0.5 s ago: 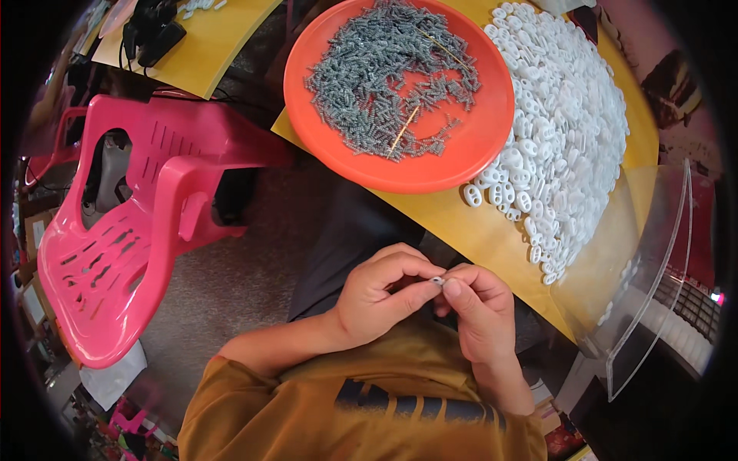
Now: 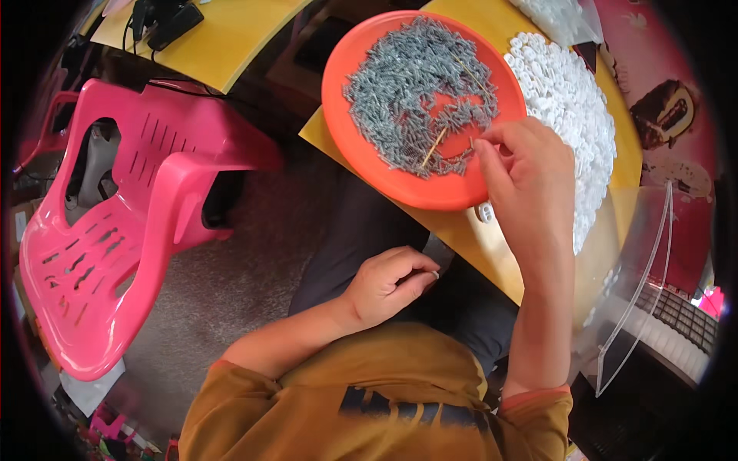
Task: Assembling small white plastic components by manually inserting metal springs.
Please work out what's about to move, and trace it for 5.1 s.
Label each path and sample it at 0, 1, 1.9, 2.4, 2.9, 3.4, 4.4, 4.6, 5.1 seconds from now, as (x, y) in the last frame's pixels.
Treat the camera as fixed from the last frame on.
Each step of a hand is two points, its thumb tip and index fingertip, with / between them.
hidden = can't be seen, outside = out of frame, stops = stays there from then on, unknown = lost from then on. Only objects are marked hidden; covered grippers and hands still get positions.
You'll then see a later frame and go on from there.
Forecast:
small white plastic component: (436, 274) (422, 277) hidden hidden hidden (440, 429) (439, 447) stops
small metal spring: hidden (506, 226) hidden hidden hidden (468, 429) (444, 448) stops
left hand: (427, 276)/(434, 267) (415, 283)/(423, 274) (464, 315)/(460, 318) (461, 330)/(458, 333) (437, 358)/(435, 363) (431, 431)/(448, 421) unknown
right hand: (491, 147)/(494, 146) (512, 221)/(513, 219) (483, 319)/(484, 300) (481, 358)/(474, 350) (459, 389)/(450, 380) (479, 430)/(469, 425) (455, 450)/(450, 445) stops

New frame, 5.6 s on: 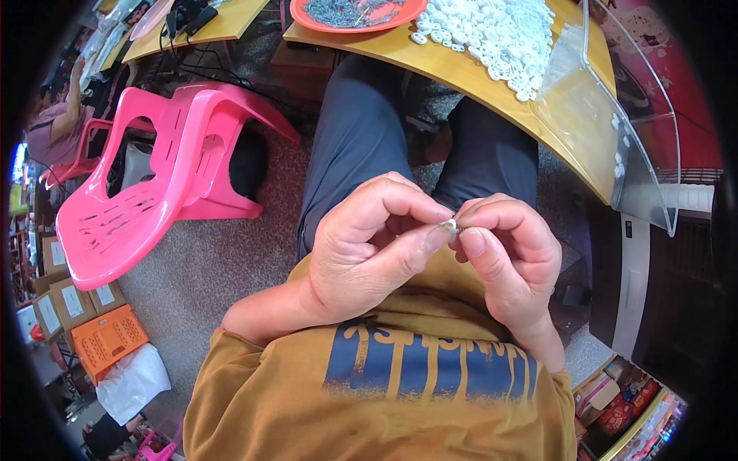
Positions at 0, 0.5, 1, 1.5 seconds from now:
small white plastic component: (449, 227) (452, 224) (445, 185) (426, 129)
small metal spring: (458, 230) (455, 209) (453, 190) hidden
left hand: (439, 235)/(440, 218) (435, 234)/(440, 219) (433, 193)/(436, 169) (418, 138)/(421, 121)
right hand: (464, 236)/(465, 227) (459, 236)/(460, 231) (463, 192)/(458, 187) (436, 136)/(436, 138)

